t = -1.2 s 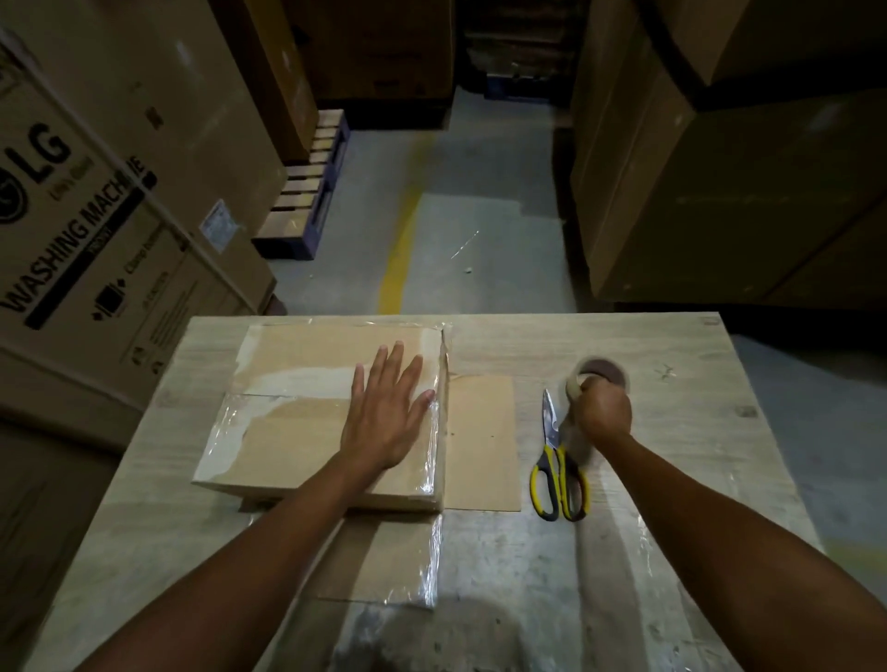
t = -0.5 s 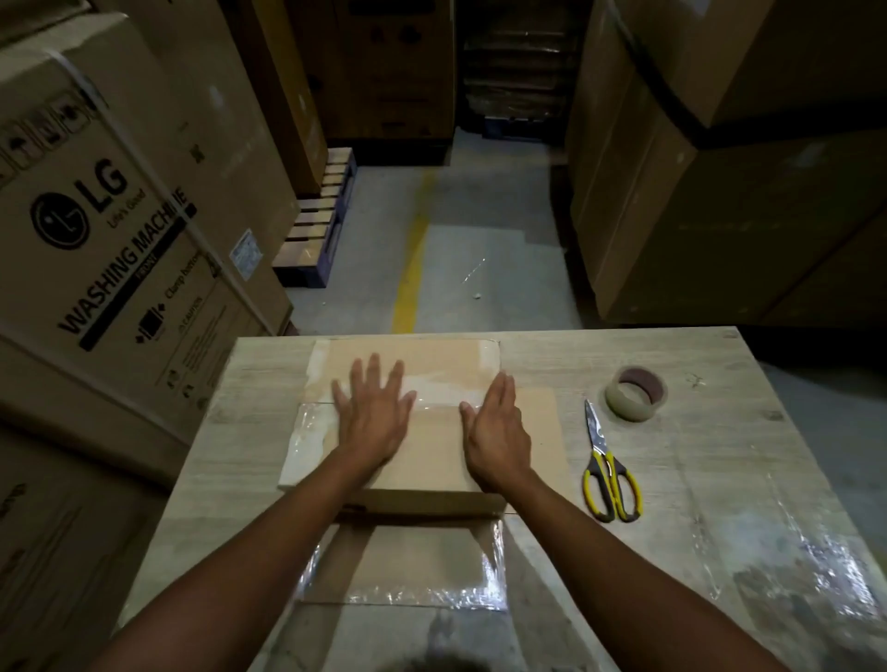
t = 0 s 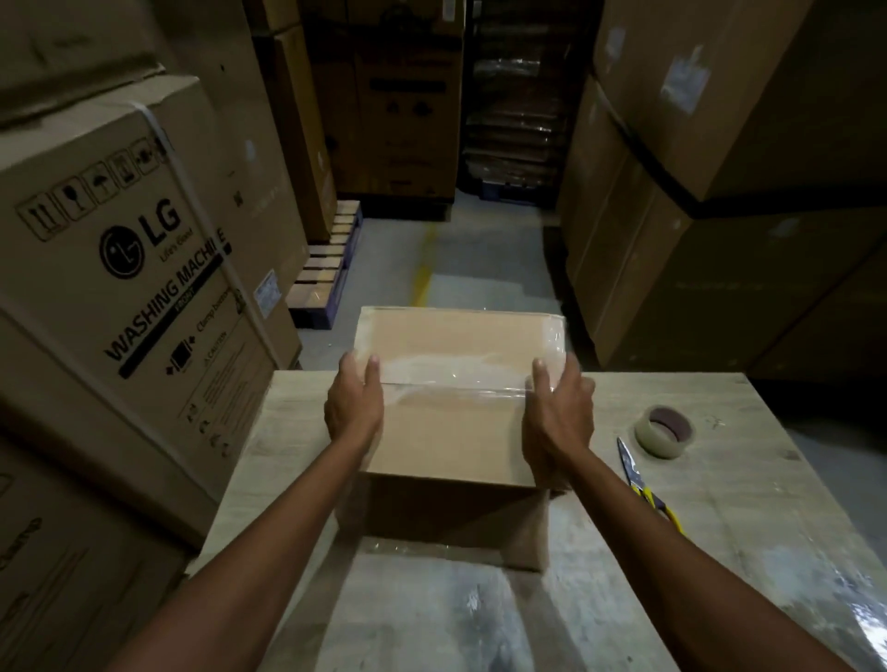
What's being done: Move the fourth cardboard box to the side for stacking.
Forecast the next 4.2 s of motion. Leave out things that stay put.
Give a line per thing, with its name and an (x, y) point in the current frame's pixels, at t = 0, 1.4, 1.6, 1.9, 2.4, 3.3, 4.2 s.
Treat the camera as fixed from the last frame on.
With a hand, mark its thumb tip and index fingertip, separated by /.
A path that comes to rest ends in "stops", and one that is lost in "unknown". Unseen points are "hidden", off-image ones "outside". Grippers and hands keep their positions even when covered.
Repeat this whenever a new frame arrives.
small brown cardboard box: (455, 416) (464, 474) (461, 472) (455, 473) (451, 477) (451, 460) (446, 478)
left hand: (371, 356)/(355, 356) (356, 445)/(366, 454) (381, 444)/(375, 427) (409, 468)/(409, 433) (410, 460)/(408, 445) (407, 412)/(370, 378) (388, 440)/(356, 407)

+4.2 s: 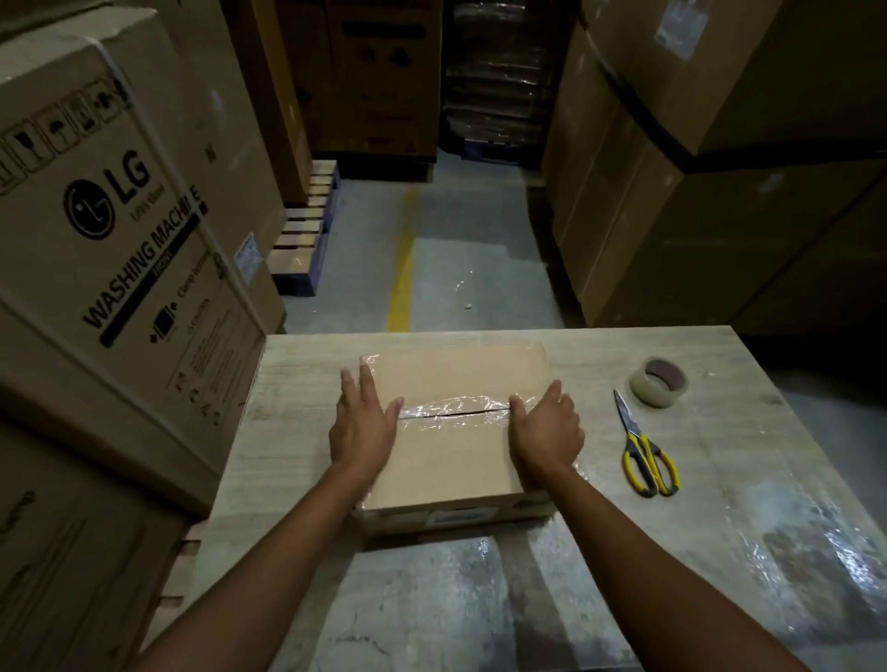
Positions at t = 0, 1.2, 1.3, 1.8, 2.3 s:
small brown cardboard box: (456, 432) outside hidden hidden hidden
right hand: (516, 398)/(560, 385) outside outside unknown

